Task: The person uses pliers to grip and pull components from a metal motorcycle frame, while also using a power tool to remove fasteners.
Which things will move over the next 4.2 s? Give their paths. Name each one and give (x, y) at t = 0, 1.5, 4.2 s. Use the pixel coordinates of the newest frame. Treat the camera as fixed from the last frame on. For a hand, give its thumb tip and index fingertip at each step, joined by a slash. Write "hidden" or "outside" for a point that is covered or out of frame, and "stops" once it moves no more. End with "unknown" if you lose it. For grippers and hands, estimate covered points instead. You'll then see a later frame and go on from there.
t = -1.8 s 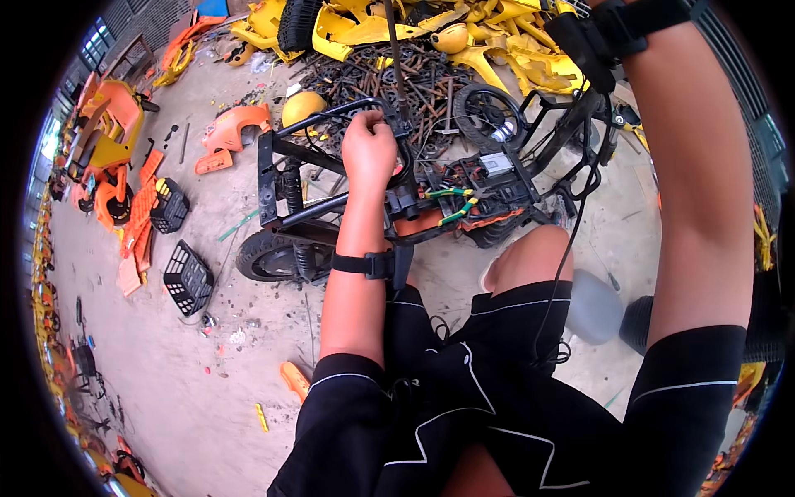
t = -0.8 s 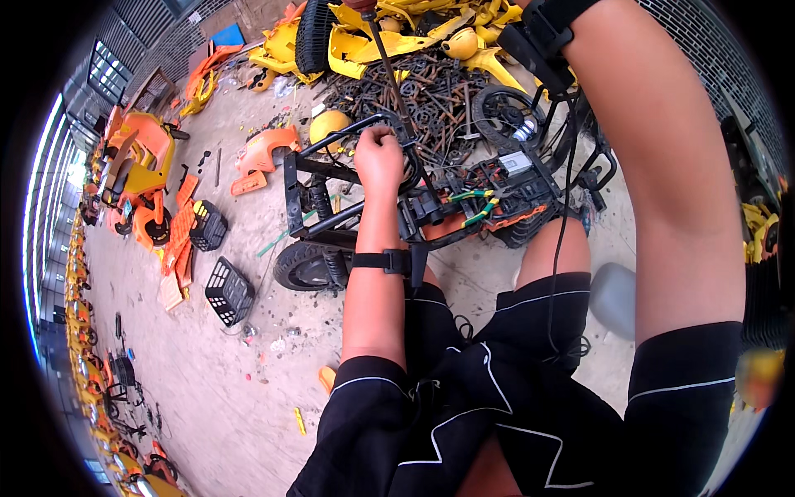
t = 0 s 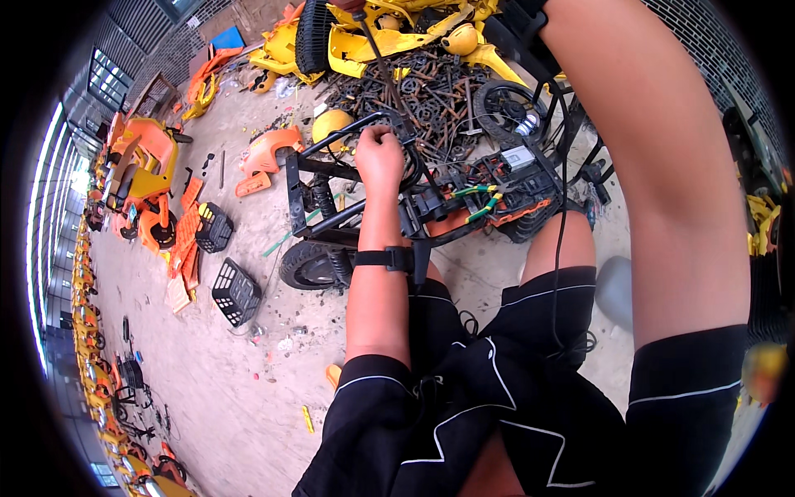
red cordless impact driver with long bit: (350, 6) outside hidden

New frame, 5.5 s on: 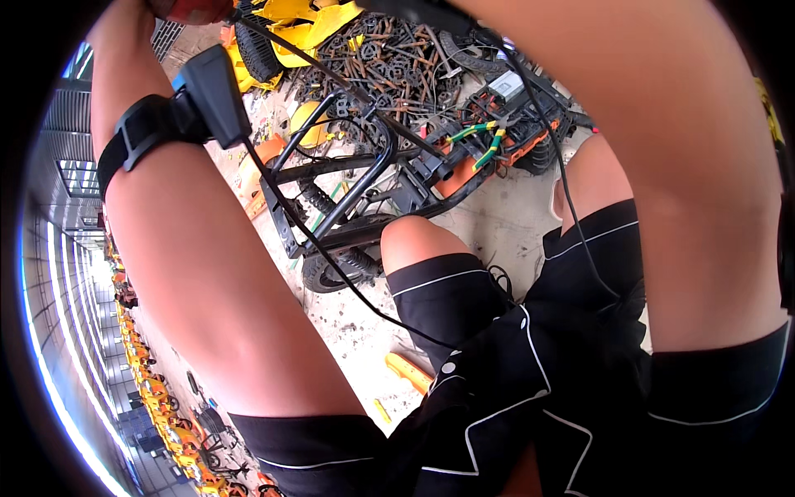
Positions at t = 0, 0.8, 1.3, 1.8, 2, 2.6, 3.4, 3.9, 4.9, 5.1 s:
red cordless impact driver with long bit: hidden hidden outside outside outside outside outside (169, 18) outside outside

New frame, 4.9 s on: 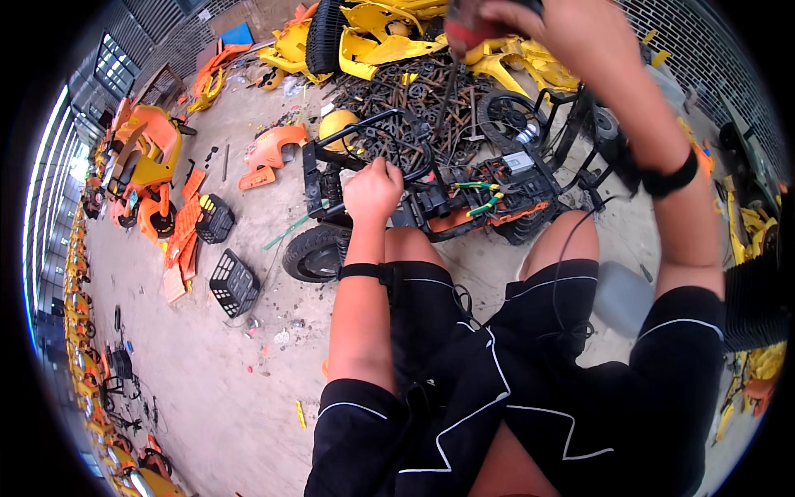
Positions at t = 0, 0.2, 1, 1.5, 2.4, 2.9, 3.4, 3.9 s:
red cordless impact driver with long bit: (473, 24) (584, 103) (576, 182) (556, 184) stops
green and yellow handled pliers: (486, 196) (486, 196) (486, 196) (486, 196) (539, 153) (536, 171) (538, 154) (511, 151)
left hand: (397, 160)/(390, 169) (408, 156)/(401, 164) (404, 156)/(398, 166) (403, 161)/(396, 169) (391, 160)/(387, 166) (382, 160)/(381, 166) (442, 187)/(447, 178) (488, 165)/(484, 159)
right hand: (507, 8)/outside (590, 103)/(613, 117) (563, 183)/(558, 194) (497, 212)/(505, 200) (542, 126)/(539, 123) (516, 124)/(518, 123) (528, 118)/(523, 123) (547, 129)/(536, 129)

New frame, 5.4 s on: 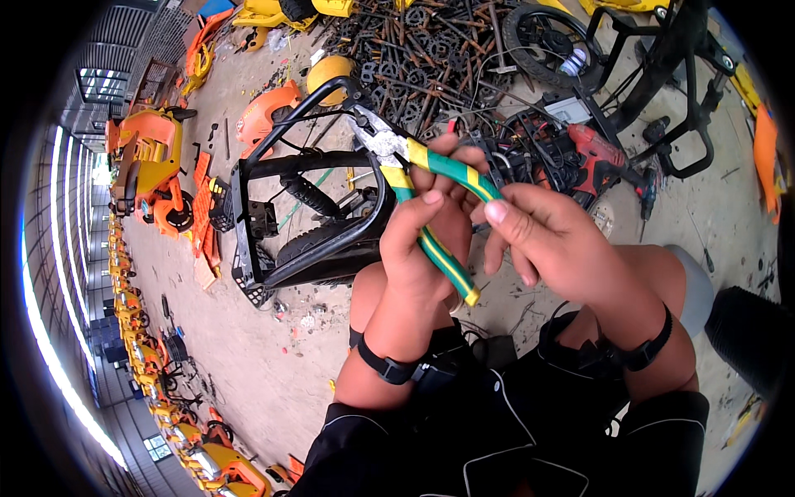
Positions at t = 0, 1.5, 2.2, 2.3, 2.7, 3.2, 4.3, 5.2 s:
green and yellow handled pliers: (420, 176) (392, 187) (432, 166) (422, 169) (368, 191) (437, 162) (407, 184) (386, 186)
left hand: (429, 194)/(448, 136) (384, 268)/(450, 205) (442, 199)/(498, 143) (424, 218)/(490, 164) (343, 268)/(373, 219) (451, 190)/(503, 153) (279, 192)/(279, 192) (280, 195)/(281, 194)
right hand: (488, 206)/(488, 239) (447, 302)/(376, 322) (533, 217)/(469, 288) (503, 251)/(437, 304) (395, 304)/(336, 302) (536, 233)/(475, 291) (454, 301)/(395, 308) (478, 307)/(372, 247)

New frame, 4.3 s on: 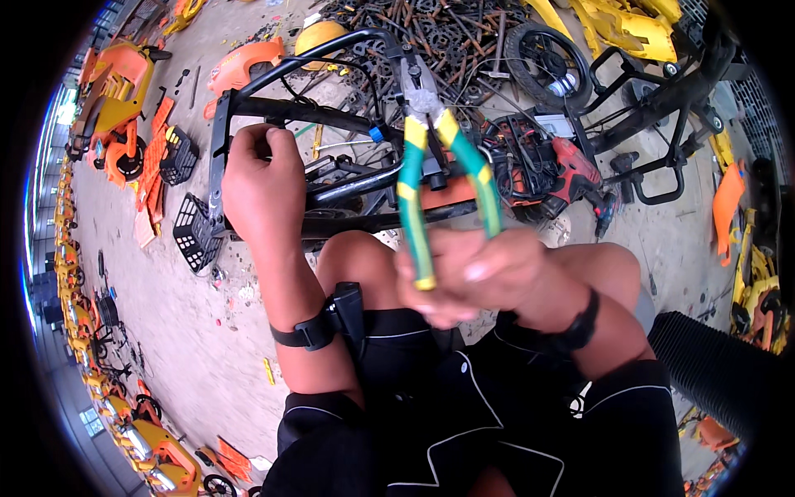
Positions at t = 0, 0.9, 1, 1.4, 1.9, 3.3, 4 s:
green and yellow handled pliers: (435, 147) (419, 142) (426, 129) (433, 151) (421, 163) (584, 88) (507, 93)
right hand: (479, 268)/(403, 273) (512, 273)/(390, 202) (511, 272)/(391, 189) (519, 286)/(401, 213) (505, 276)/(391, 235) (606, 232)/(561, 108) (555, 238)/(492, 114)

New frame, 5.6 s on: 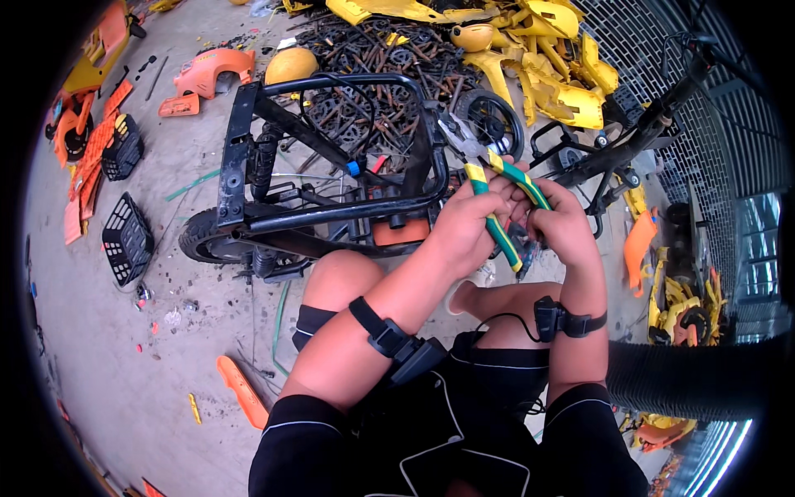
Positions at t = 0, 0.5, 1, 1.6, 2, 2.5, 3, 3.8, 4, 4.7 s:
green and yellow handled pliers: (492, 175) (497, 175) (504, 168) (511, 133) (496, 115) (512, 157) (511, 139) (509, 155) (508, 173) (501, 170)
left hand: (503, 208)/(513, 158) (502, 168)/(518, 163) (511, 165)/(516, 158) (532, 208)/(521, 183) (528, 258)/(523, 242) (512, 278)/(509, 263) (515, 273)/(512, 259) (515, 272)/(511, 260) (516, 282)/(514, 270) (513, 279)/(511, 267)
right hand: (533, 218)/(516, 195) (515, 242)/(538, 170) (512, 208)/(532, 157) (534, 153)/(514, 108) (510, 122)/(483, 89) (529, 187)/(529, 139) (532, 156)/(518, 116) (526, 181)/(519, 138) (518, 213)/(530, 165) (517, 215)/(528, 163)

